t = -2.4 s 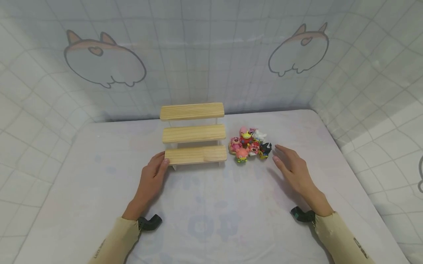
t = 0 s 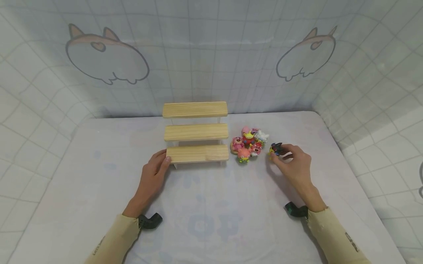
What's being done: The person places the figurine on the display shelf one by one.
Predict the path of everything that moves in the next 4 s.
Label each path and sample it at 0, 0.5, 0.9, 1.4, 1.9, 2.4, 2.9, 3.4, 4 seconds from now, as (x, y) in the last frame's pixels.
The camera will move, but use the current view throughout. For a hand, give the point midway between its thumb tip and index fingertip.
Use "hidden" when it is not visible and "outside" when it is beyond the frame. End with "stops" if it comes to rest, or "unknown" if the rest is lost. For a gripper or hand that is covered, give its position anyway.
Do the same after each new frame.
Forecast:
black and yellow figurine: (276, 150) (281, 146) (279, 138) (265, 129) (254, 120) (235, 111) (219, 105) (202, 104) (182, 104)
right hand: (272, 152) (277, 148) (275, 141) (260, 131) (250, 123) (229, 115) (212, 108) (194, 106) (175, 105)

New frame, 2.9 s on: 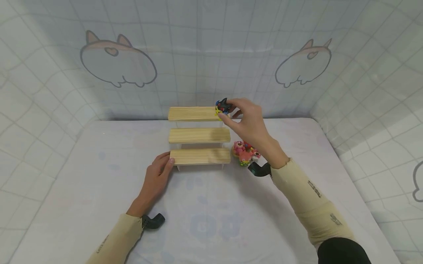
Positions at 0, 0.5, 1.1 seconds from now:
black and yellow figurine: (223, 107) (207, 107) (188, 107)
right hand: (216, 110) (200, 108) (182, 107)

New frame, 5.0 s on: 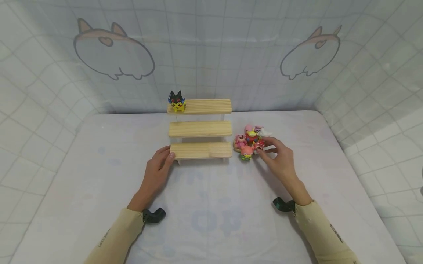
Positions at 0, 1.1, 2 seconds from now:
pink bear figurine with red hat: (259, 147) (263, 146) (263, 134)
right hand: (255, 145) (260, 144) (259, 132)

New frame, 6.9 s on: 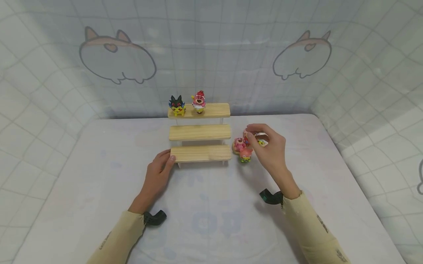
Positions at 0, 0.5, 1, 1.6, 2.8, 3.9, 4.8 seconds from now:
pink and green figurine: (245, 155) (245, 155) (245, 155) (244, 156) (245, 154) (244, 151) (238, 129)
right hand: (244, 132) (247, 139) (242, 146) (238, 151) (239, 156) (239, 151) (233, 128)

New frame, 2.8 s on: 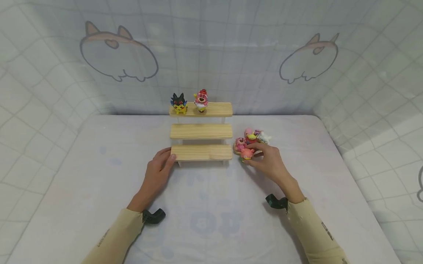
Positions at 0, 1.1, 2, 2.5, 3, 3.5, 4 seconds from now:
pink and green figurine: (247, 154) (246, 151) (241, 128) (233, 110) (225, 102) (222, 102) (222, 101)
right hand: (241, 156) (241, 151) (236, 128) (228, 109) (219, 101) (215, 99) (215, 100)

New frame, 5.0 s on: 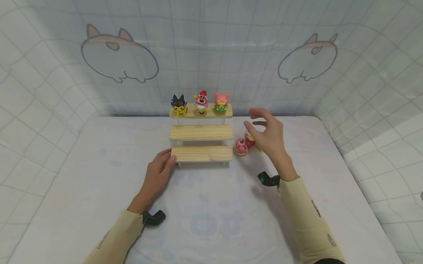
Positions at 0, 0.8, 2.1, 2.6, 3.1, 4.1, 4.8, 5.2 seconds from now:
white and yellow figurine: hidden (261, 144) (263, 141) (268, 140) (272, 137) (260, 136) (235, 132) (220, 131)
right hand: (243, 117) (265, 131) (259, 142) (264, 141) (268, 137) (257, 138) (229, 133) (214, 133)

